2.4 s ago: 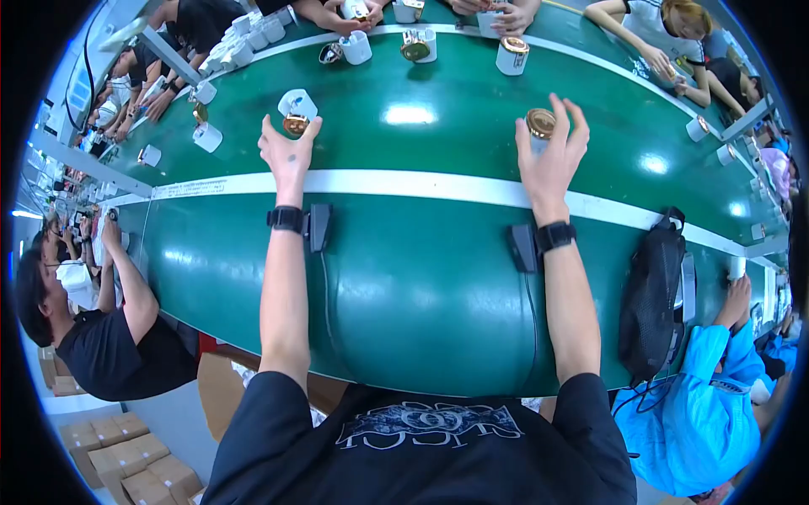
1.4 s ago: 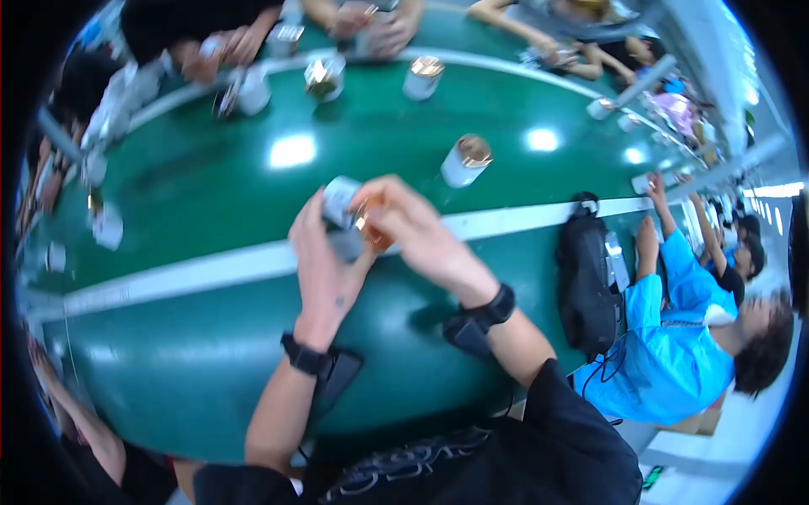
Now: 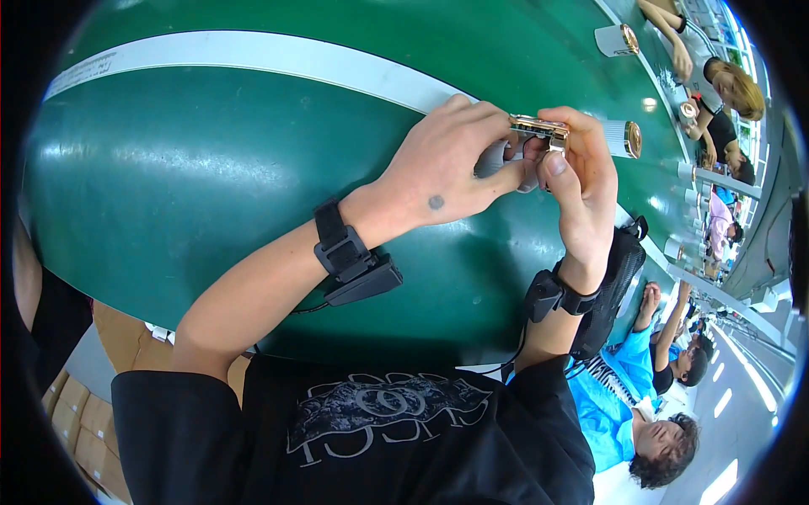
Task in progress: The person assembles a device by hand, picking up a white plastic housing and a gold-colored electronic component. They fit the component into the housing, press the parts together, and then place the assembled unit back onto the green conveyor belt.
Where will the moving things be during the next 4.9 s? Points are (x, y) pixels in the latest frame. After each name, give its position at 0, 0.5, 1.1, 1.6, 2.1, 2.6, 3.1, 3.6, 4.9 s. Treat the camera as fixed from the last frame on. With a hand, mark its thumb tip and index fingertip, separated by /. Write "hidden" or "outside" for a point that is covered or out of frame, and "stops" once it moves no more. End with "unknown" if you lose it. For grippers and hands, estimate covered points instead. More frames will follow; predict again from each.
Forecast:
white ribbed plastic housing: (503, 160) (501, 164) (512, 171) (509, 198) (509, 199) (510, 189) (510, 178) (512, 198) (530, 216)
gold cap with circuit board: (544, 133) (540, 166) (560, 154) (554, 177) (559, 194) (553, 157) (550, 146) (557, 171) (578, 202)
left hand: (522, 175)/(519, 136) (503, 178)/(511, 145) (509, 177)/(512, 132) (510, 230)/(525, 151) (500, 234)/(509, 164) (514, 219)/(511, 163) (517, 167)/(502, 160) (522, 190)/(495, 182) (531, 226)/(531, 193)
right hand: (546, 150)/(543, 110) (519, 179)/(535, 130) (546, 172)/(560, 135) (542, 189)/(552, 145) (546, 210)/(557, 158) (546, 174)/(565, 130) (535, 169)/(560, 125) (547, 193)/(564, 153) (590, 239)/(568, 178)

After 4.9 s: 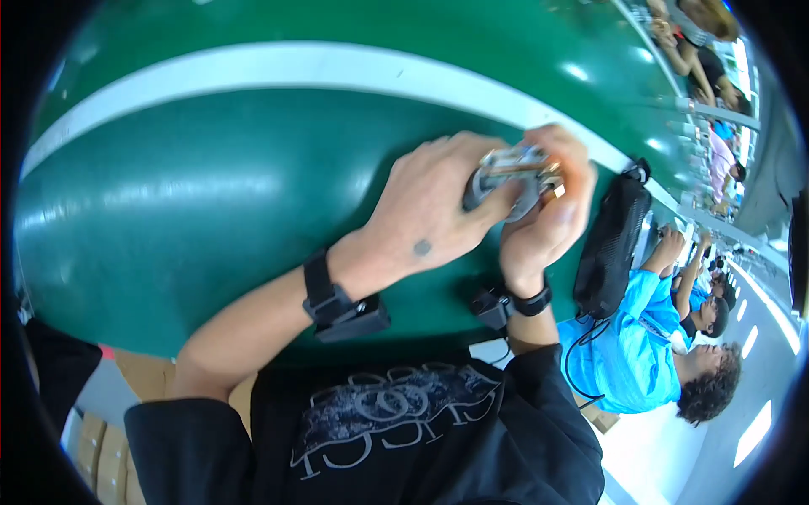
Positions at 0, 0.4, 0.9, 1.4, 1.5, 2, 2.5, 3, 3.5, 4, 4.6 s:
white ribbed plastic housing: (498, 189) (451, 179) (474, 174) (509, 200) (513, 199) (505, 195) (503, 198) (488, 190) (509, 150) (414, 79) (582, 39)
gold cap with circuit board: (536, 172) (517, 197) (529, 191) (533, 184) (535, 183) (540, 190) (534, 191) (513, 194) (525, 93) (428, 20) (601, 30)
left hand: (504, 198)/(498, 162) (453, 179)/(476, 150) (480, 174)/(491, 147) (504, 184)/(515, 154) (505, 187)/(515, 156) (514, 218)/(512, 162) (517, 225)/(505, 162) (500, 218)/(496, 168) (515, 160)/(476, 104) (456, 108)/(376, 27) (424, 63)/outside
right hand: (563, 208)/(533, 140) (492, 217)/(496, 149) (495, 186)/(527, 148) (546, 209)/(547, 152) (552, 207)/(550, 153) (528, 196)/(549, 158) (524, 202)/(543, 161) (486, 202)/(502, 149) (544, 175)/(525, 72) (473, 51)/(420, 20) (547, 23)/(595, 21)

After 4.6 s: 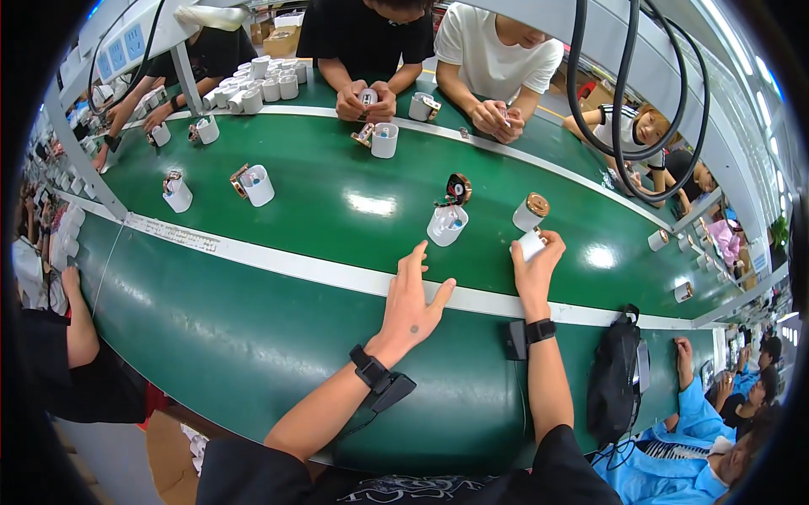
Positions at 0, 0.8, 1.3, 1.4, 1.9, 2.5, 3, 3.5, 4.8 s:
white ribbed plastic housing: (532, 247) (534, 268) (534, 268) (534, 268) (534, 268) (534, 268) hidden hidden hidden
gold cap with circuit board: (541, 236) (547, 258) (547, 258) (547, 258) (547, 258) (547, 258) hidden hidden hidden
white ribbed plastic housing: (446, 225) (460, 253) (470, 314) (472, 322) (462, 323) (466, 319) (470, 326) (472, 334) (476, 334)
gold cap with circuit board: (458, 189) (472, 215) (493, 284) (486, 289) (465, 306) (467, 300) (484, 305) (485, 323) (489, 334)
left hand: (448, 285)/(423, 244) (451, 291)/(429, 256) (478, 329)/(469, 286) (480, 339)/(475, 297) (486, 337)/(485, 305) (482, 325)/(481, 309) (480, 324)/(482, 311) (484, 335)/(489, 318) (488, 351)/(493, 324)
right hand: (517, 244)/(544, 229) (444, 269)/(472, 240) (507, 280)/(491, 272) (506, 280)/(484, 274) (476, 314)/(470, 284) (474, 315)/(470, 274) (493, 318)/(490, 279) (493, 344)/(486, 326) (493, 316)/(493, 315)

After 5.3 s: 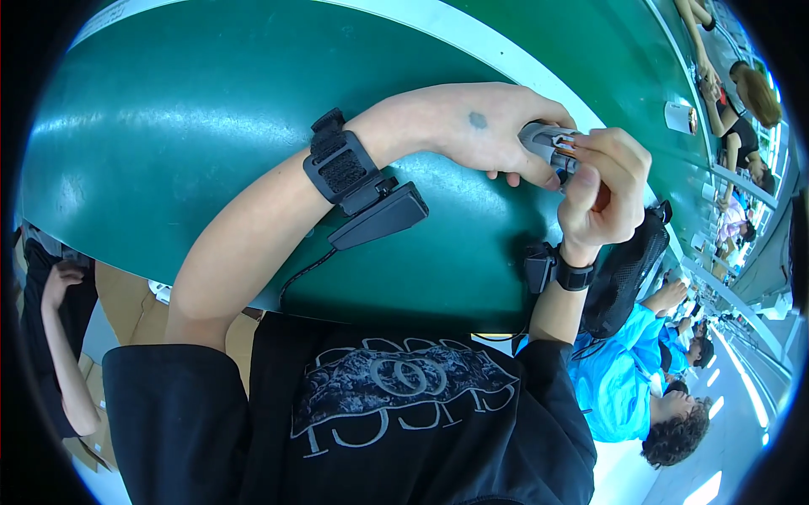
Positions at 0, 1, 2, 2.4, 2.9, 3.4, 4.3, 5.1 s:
white ribbed plastic housing: (545, 145) (509, 150) (539, 37) (577, 57) (610, 86) stops
gold cap with circuit board: (585, 170) (549, 149) (549, 18) (593, 37) (636, 89) stops
white ribbed plastic housing: hidden hidden hidden hidden (536, 130) (530, 122) (503, 146) (554, 160)
gold cap with circuit board: hidden hidden hidden hidden (517, 137) (597, 133) (627, 116) (638, 174)
left hand: (556, 186)/(566, 144) (516, 174)/(532, 132) (540, 30)/outside unknown
right hand: (587, 152)/(587, 147) (514, 164)/(529, 144) (541, 28)/(560, 17) (551, 46)/(600, 35) (525, 158)/(533, 72) (596, 169)/(596, 94) (618, 146)/(592, 59) (636, 179)/(619, 99)

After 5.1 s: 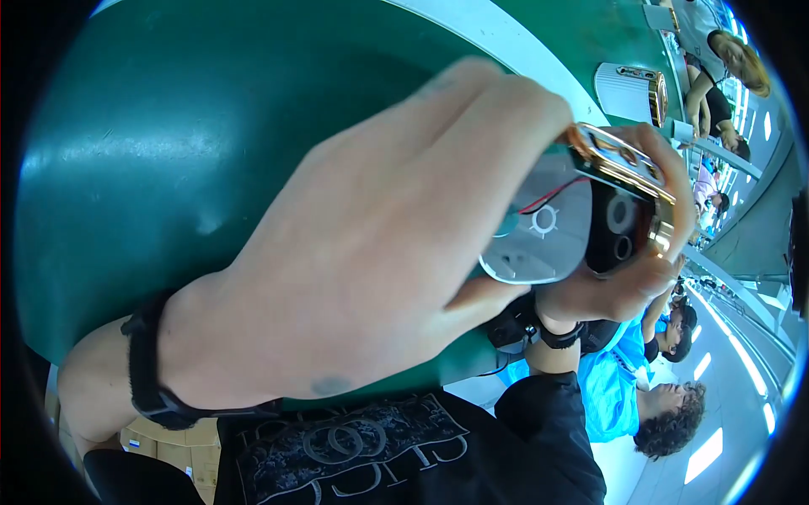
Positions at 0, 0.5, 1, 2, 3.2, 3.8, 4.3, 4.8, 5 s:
white ribbed plastic housing: (537, 221) (506, 197) (524, 233) (529, 223) (524, 243) (537, 243) (511, 216) (496, 65) outside
gold cap with circuit board: (629, 196) (615, 169) (627, 170) (619, 264) (582, 280) (597, 266) (558, 229) (496, 11) outside
left hand: (490, 281)/(541, 134) (477, 266)/(524, 117) (517, 303)/(519, 163) (546, 302)/(549, 175) (527, 324)/(584, 224) (531, 315)/(542, 216) (522, 305)/(548, 177) (569, 101)/(492, 16) outside
right hand: (669, 275)/(631, 115) (638, 308)/(638, 102) (660, 328)/(633, 97) (649, 397)/(656, 196) (588, 445)/(594, 231) (606, 421)/(606, 230) (573, 349)/(541, 167) (611, 115)/(542, 8) outside

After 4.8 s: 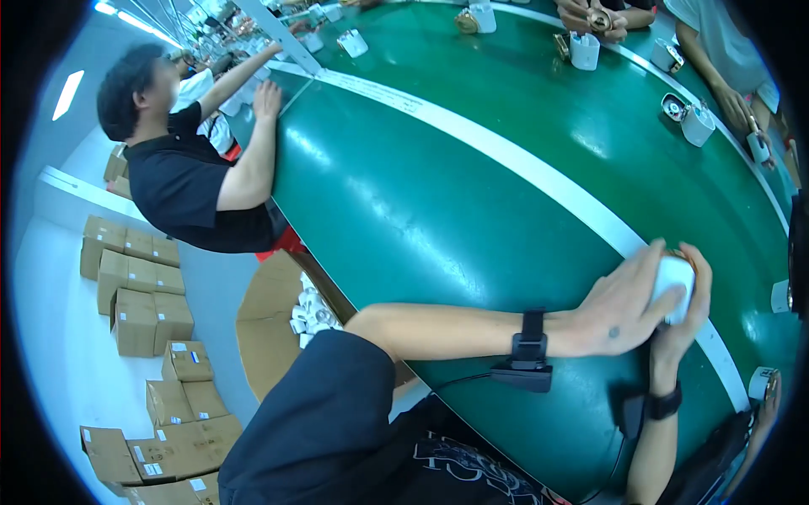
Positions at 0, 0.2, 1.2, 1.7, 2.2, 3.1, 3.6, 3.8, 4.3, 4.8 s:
white ribbed plastic housing: (673, 288) (637, 228) (664, 193) (681, 207) stops
gold cap with circuit board: (678, 256) (642, 205) (679, 179) (697, 197) stops
white ribbed plastic housing: (483, 18) (483, 18) (483, 18) (483, 18) (483, 18) (541, 48) (558, 280) (559, 319) (574, 305) (576, 262)
gold cap with circuit board: (466, 21) (466, 21) (466, 21) (466, 21) (466, 21) (512, 42) (577, 262) (591, 320) (627, 302) (605, 263)
left hand: (677, 288)/(665, 260) (655, 225)/(639, 210) (482, 89)/(459, 68) (485, 88)/(470, 71) (553, 87)/(540, 68) (545, 68)/(538, 51) (560, 258)/(569, 247) (571, 279)/(581, 276) (594, 322)/(617, 274) (571, 309)/(602, 254)
right hand: (690, 291)/(687, 254) (680, 218)/(655, 203) (659, 170)/(670, 178) (554, 188)/(559, 180) (545, 167)/(555, 170) (567, 144)/(576, 156) (638, 236)/(597, 234) (639, 294)/(607, 275) (648, 297)/(639, 291) (640, 271)/(617, 275)

